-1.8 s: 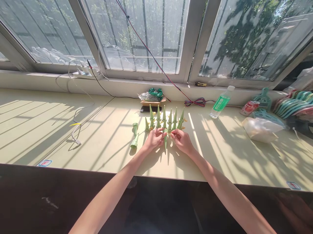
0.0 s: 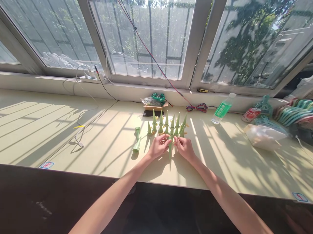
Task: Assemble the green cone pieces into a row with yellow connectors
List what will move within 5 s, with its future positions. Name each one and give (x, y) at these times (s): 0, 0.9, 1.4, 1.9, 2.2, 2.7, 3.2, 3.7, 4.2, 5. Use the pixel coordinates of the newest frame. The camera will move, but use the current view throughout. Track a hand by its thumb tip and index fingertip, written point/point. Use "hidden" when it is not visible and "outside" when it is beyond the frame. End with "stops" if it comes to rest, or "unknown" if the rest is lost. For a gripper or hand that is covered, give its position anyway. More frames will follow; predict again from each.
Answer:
right hand: (174, 137)/(179, 148) (173, 140)/(172, 141) (172, 138)/(178, 147) (172, 140)/(173, 143) (173, 140)/(173, 142) (174, 138)/(178, 149) (173, 140)/(173, 139) (174, 142)/(174, 146) stops

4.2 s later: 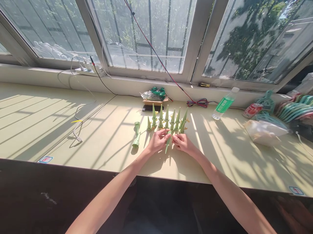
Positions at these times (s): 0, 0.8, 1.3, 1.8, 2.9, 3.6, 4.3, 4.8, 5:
left hand: (172, 134)/(172, 132) (173, 134)/(171, 133) (174, 135)/(169, 137) (173, 134)/(171, 133) (170, 135)/(170, 134) (160, 131)/(161, 129) (161, 133)/(161, 132) (160, 132)/(161, 133) (163, 131)/(163, 131)
right hand: (172, 135)/(175, 143) (171, 135)/(175, 142) (171, 138)/(177, 143) (171, 137)/(175, 142) (178, 130)/(180, 138) stops

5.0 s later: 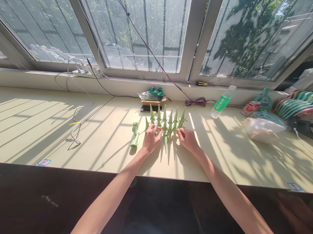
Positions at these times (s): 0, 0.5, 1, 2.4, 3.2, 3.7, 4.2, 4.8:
green cone piece: (166, 141) (166, 143) (165, 138) (165, 132) stops
left hand: (161, 131)/(162, 131) (170, 137)/(171, 137) (170, 137)/(168, 131) (168, 134)/(165, 128) (170, 135)/(168, 130) stops
right hand: (177, 130)/(180, 137) (171, 135)/(169, 138) (173, 133)/(173, 134) (173, 133)/(172, 135) (172, 133)/(173, 137) (173, 131)/(177, 142) (172, 134)/(173, 137) (172, 133)/(173, 137)

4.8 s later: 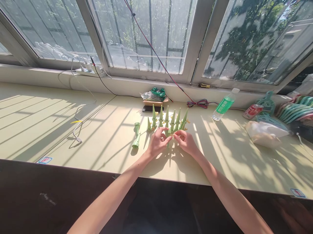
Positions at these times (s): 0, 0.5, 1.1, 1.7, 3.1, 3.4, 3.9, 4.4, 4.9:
right hand: (174, 134)/(175, 138) (175, 133)/(179, 144) (174, 134)/(179, 144) (174, 134)/(178, 144) (175, 133)/(178, 142) (173, 136)/(177, 141) (173, 136)/(174, 138) (174, 134)/(178, 143) (173, 137)/(175, 140)

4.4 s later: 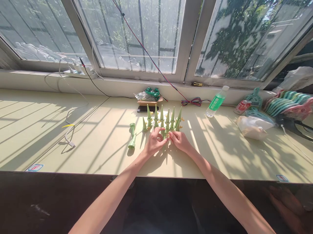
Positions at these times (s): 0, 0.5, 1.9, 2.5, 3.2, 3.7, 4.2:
green cone piece: (164, 135) (163, 134) (146, 124) (142, 110) (143, 116) stops
green cone piece: (132, 143) (132, 143) (132, 143) (132, 143) (132, 143) (136, 139) (151, 133)
left hand: (168, 138)/(166, 131) (167, 138)/(166, 132) (153, 126)/(151, 129) (147, 112)/(142, 116) (144, 125)/(139, 127) (138, 141)/(135, 142) (153, 136)/(152, 136)

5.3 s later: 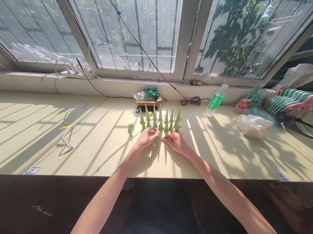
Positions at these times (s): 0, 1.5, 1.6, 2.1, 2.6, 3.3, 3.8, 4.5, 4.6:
green cone piece: (156, 137) (157, 139) (157, 139) (157, 139) (158, 140) (159, 141) (160, 140) stops
right hand: (165, 139)/(165, 141) (163, 145)/(162, 145) (162, 146)/(162, 145) (167, 137)/(163, 139) (166, 136)/(163, 138) (165, 137)/(164, 138) (165, 137)/(166, 140) (166, 135)/(171, 144) (166, 135)/(171, 143)

